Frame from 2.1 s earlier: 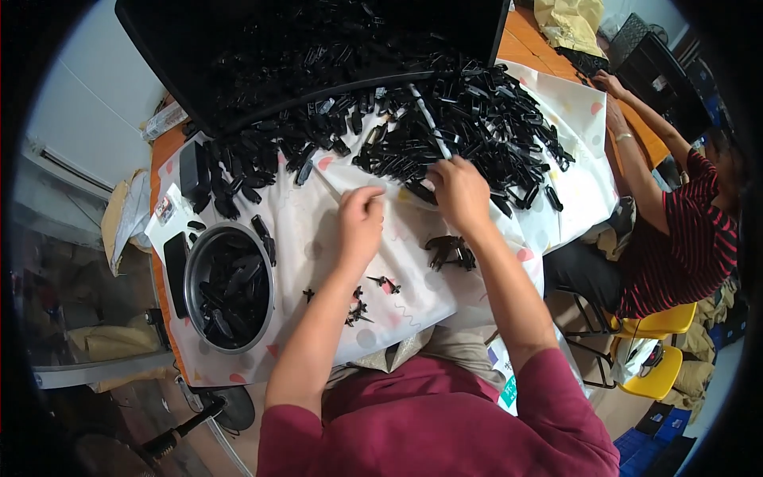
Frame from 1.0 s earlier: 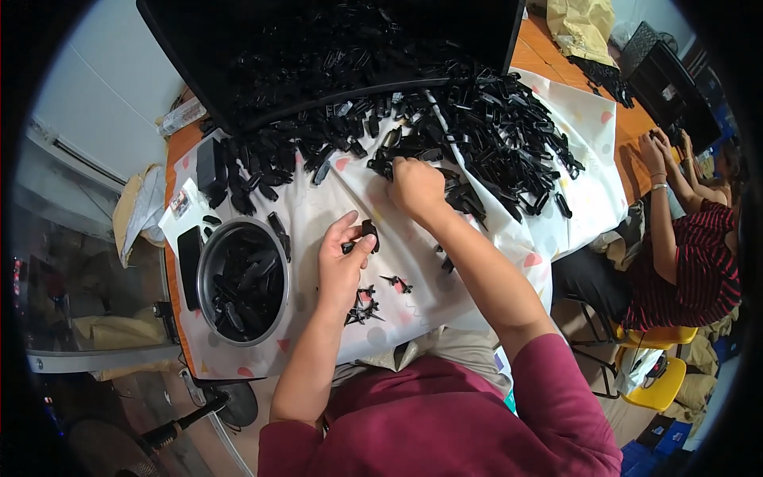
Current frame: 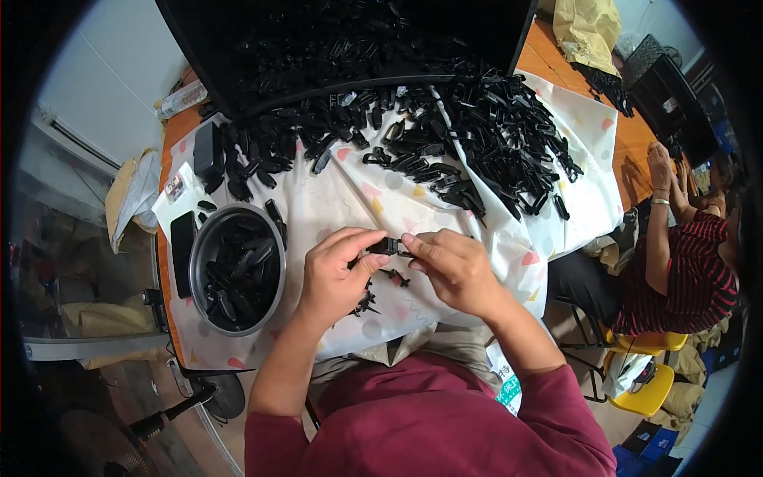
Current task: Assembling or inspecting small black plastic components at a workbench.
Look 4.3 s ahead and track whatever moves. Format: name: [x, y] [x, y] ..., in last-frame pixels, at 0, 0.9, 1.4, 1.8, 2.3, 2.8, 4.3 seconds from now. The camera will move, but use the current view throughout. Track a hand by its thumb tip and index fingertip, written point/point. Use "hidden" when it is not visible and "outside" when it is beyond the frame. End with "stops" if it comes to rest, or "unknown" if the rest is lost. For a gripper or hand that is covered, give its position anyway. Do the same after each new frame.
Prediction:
black plastic clip body: [379, 247] [399, 243] hidden hidden hidden hidden hidden
black plastic clip body: hidden hidden hidden [374, 208] [382, 232] [391, 242] [338, 226]
black plastic slotted clip frame: hidden hidden hidden [398, 192] [417, 224] [419, 243] hidden
left hand: [384, 257]/[378, 234] [377, 235]/[389, 225] [320, 161]/[309, 165] [367, 198]/[372, 185] [397, 244]/[390, 213] [395, 257]/[393, 225] [327, 181]/[337, 187]
right hand: [416, 264]/[407, 237] [409, 256]/[410, 239] [365, 165]/[365, 154] [408, 188]/[404, 175] [425, 240]/[421, 215] [428, 256]/[422, 233] [371, 208]/[385, 193]

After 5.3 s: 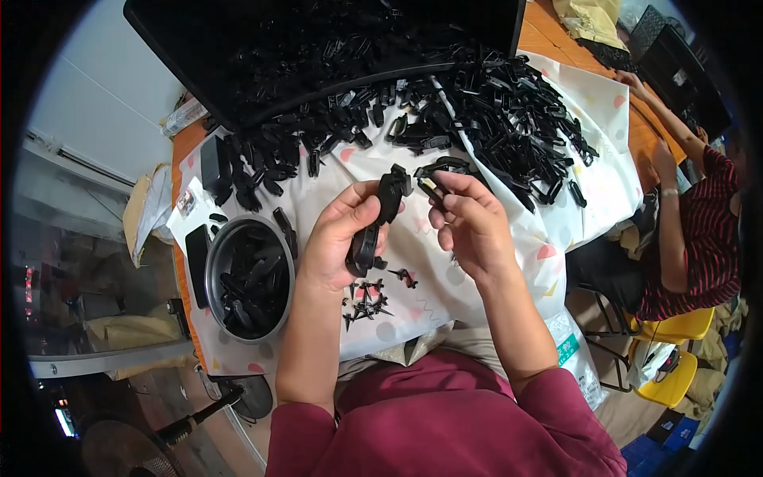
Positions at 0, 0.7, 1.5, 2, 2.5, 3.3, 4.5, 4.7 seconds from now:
black plastic clip body: [361, 252] [362, 277] [378, 288] [385, 291] [389, 298] [372, 330] hidden hidden
black plastic slotted clip frame: [434, 191] [454, 197] [425, 234] [420, 248] [427, 254] [402, 295] hidden hidden
black plastic clip body: [391, 194] [400, 228] [386, 238] [392, 246] [416, 249] [391, 290] hidden hidden
left hand: [370, 197]/[387, 185] [375, 224]/[396, 211] [386, 249]/[382, 226] [392, 258]/[388, 235] [388, 254]/[398, 234] [373, 306]/[372, 274] [364, 258]/[375, 242] [372, 268]/[378, 251]
right hand: [446, 201]/[435, 178] [441, 209]/[457, 189] [433, 249]/[429, 221] [436, 263]/[421, 233] [422, 268]/[426, 229] [410, 306]/[404, 273] [413, 213]/[416, 197] [420, 202]/[421, 189]

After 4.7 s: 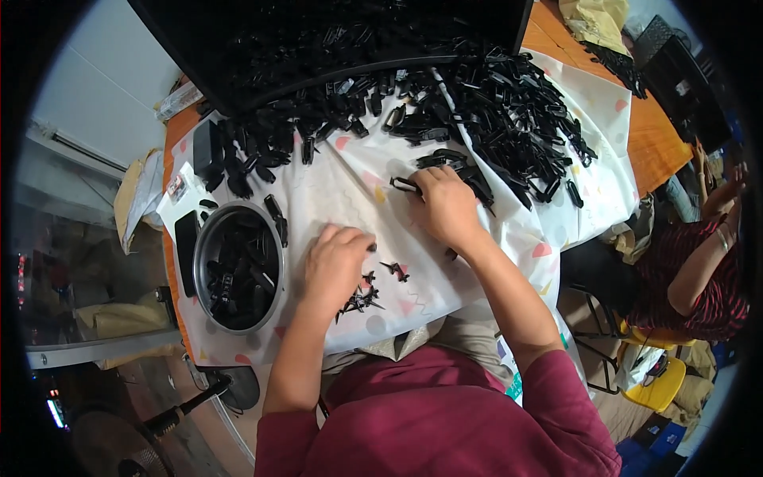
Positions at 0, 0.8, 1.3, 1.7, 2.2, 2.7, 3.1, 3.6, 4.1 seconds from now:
black plastic slotted clip frame: [407, 185] [415, 243] [410, 248] [423, 242] hidden hidden hidden hidden hidden
black plastic clip body: [368, 247] [381, 245] [392, 249] [410, 234] hidden hidden hidden hidden hidden
black plastic clip body: hidden hidden hidden hidden hidden [397, 191] [407, 210] [409, 220] [418, 223]
black plastic slotted clip frame: hidden hidden hidden hidden hidden [431, 176] [437, 203] [438, 223] [440, 229]
left hand: [364, 259]/[371, 242] [384, 259]/[380, 229] [395, 261]/[396, 238] [386, 223]/[397, 213] [423, 165]/[418, 161] [397, 193]/[395, 193] [410, 217]/[409, 194] [419, 233]/[409, 208] [423, 232]/[417, 207]
right hand: [416, 194]/[417, 181] [433, 234]/[423, 232] [414, 245]/[409, 237] [413, 247]/[418, 244] [451, 151]/[452, 146] [426, 178]/[423, 163] [439, 213]/[440, 198] [447, 235]/[440, 214] [429, 246]/[442, 209]

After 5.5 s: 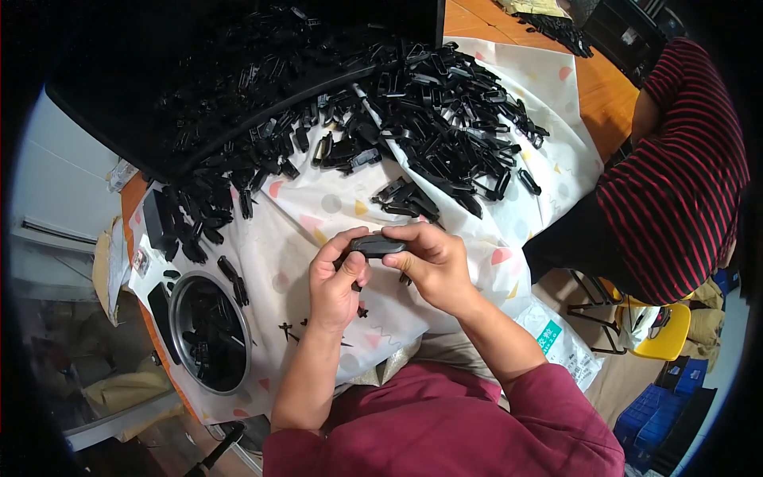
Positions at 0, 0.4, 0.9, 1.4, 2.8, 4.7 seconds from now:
black plastic clip body: [374, 246] [386, 266] hidden hidden hidden hidden
black plastic slotted clip frame: [389, 248] [399, 270] hidden hidden hidden hidden
black plastic clip body: hidden hidden hidden [368, 182] [339, 286] [394, 208]
black plastic slotted clip frame: hidden hidden hidden [422, 164] [371, 278] [415, 209]
left hand: [359, 251]/[363, 226] [364, 277]/[370, 250] [367, 182]/[362, 174] [367, 196]/[359, 181] [350, 297]/[340, 276] [381, 223]/[374, 214]
right hand: [387, 255]/[385, 231] [397, 284]/[396, 256] [440, 170]/[449, 164] [435, 173]/[428, 156] [372, 272]/[384, 276] [419, 218]/[414, 191]

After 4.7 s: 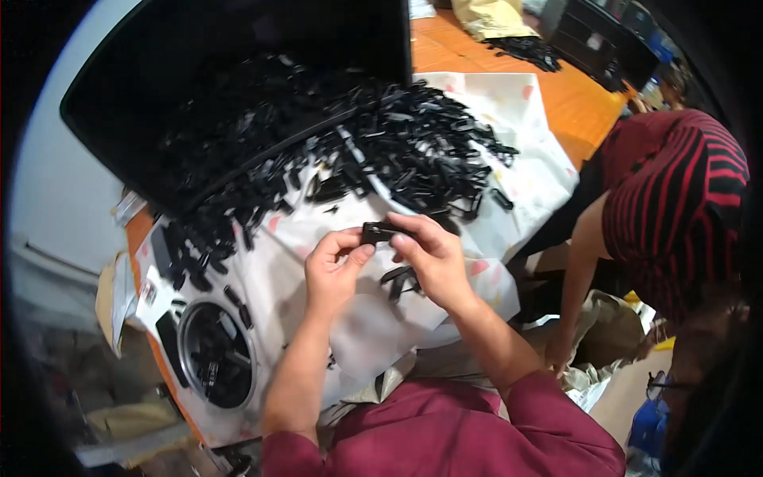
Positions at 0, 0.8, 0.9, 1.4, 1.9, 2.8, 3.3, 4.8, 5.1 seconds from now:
black plastic clip body: [377, 233] [351, 280] [354, 287] hidden hidden hidden hidden hidden hidden
black plastic slotted clip frame: [395, 231] [375, 283] [369, 291] hidden hidden hidden hidden hidden hidden
black plastic clip body: hidden hidden hidden hidden [359, 232] [339, 294] [353, 265] hidden hidden
black plastic slotted clip frame: hidden [376, 238] [376, 238] [379, 233] [377, 229] [359, 290] [364, 268] hidden hidden
left hand: [367, 247]/[361, 239] [348, 285]/[351, 265] [343, 287]/[349, 270] [320, 209]/[322, 202] [350, 237]/[348, 221] [346, 292]/[341, 275] [328, 252]/[340, 249] [359, 277]/[352, 258] [365, 289]/[354, 266]
right hand: [398, 238]/[392, 216] [379, 294]/[363, 273] [372, 299]/[364, 276] [378, 240]/[379, 227] [377, 241]/[371, 219] [372, 302]/[357, 282] [373, 269]/[379, 260] [394, 280]/[385, 259] [393, 283]/[384, 261]

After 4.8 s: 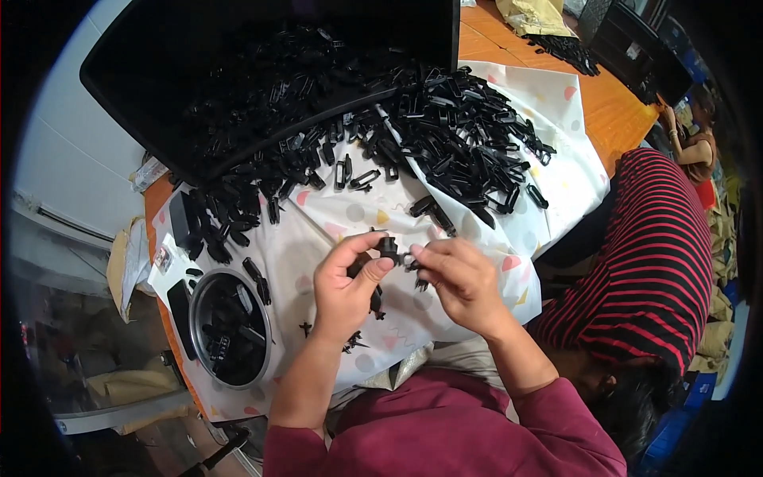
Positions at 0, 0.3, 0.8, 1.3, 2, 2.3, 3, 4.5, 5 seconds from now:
black plastic clip body: [384, 249] [389, 258] [389, 274] [387, 273] hidden hidden hidden hidden hidden
black plastic slotted clip frame: [414, 259] [413, 257] [415, 271] [413, 276] hidden hidden hidden hidden hidden
black plastic slotted clip frame: hidden hidden hidden hidden hidden hidden [439, 218] [405, 274] [405, 282]
left hand: [392, 260]/[386, 240] [398, 274]/[389, 249] [397, 285]/[391, 263] [388, 276]/[390, 256] [214, 329]/[198, 313] [227, 322]/[217, 304] [307, 368]/[309, 353] [394, 293]/[381, 265] [391, 291]/[389, 269]
right hand: [428, 267]/[422, 245] [427, 271]/[423, 246] [431, 279]/[422, 257] [408, 290]/[405, 268] [411, 203]/[414, 177] [377, 187]/[362, 171] [449, 221]/[450, 216] [419, 283]/[410, 260] [410, 298]/[397, 278]

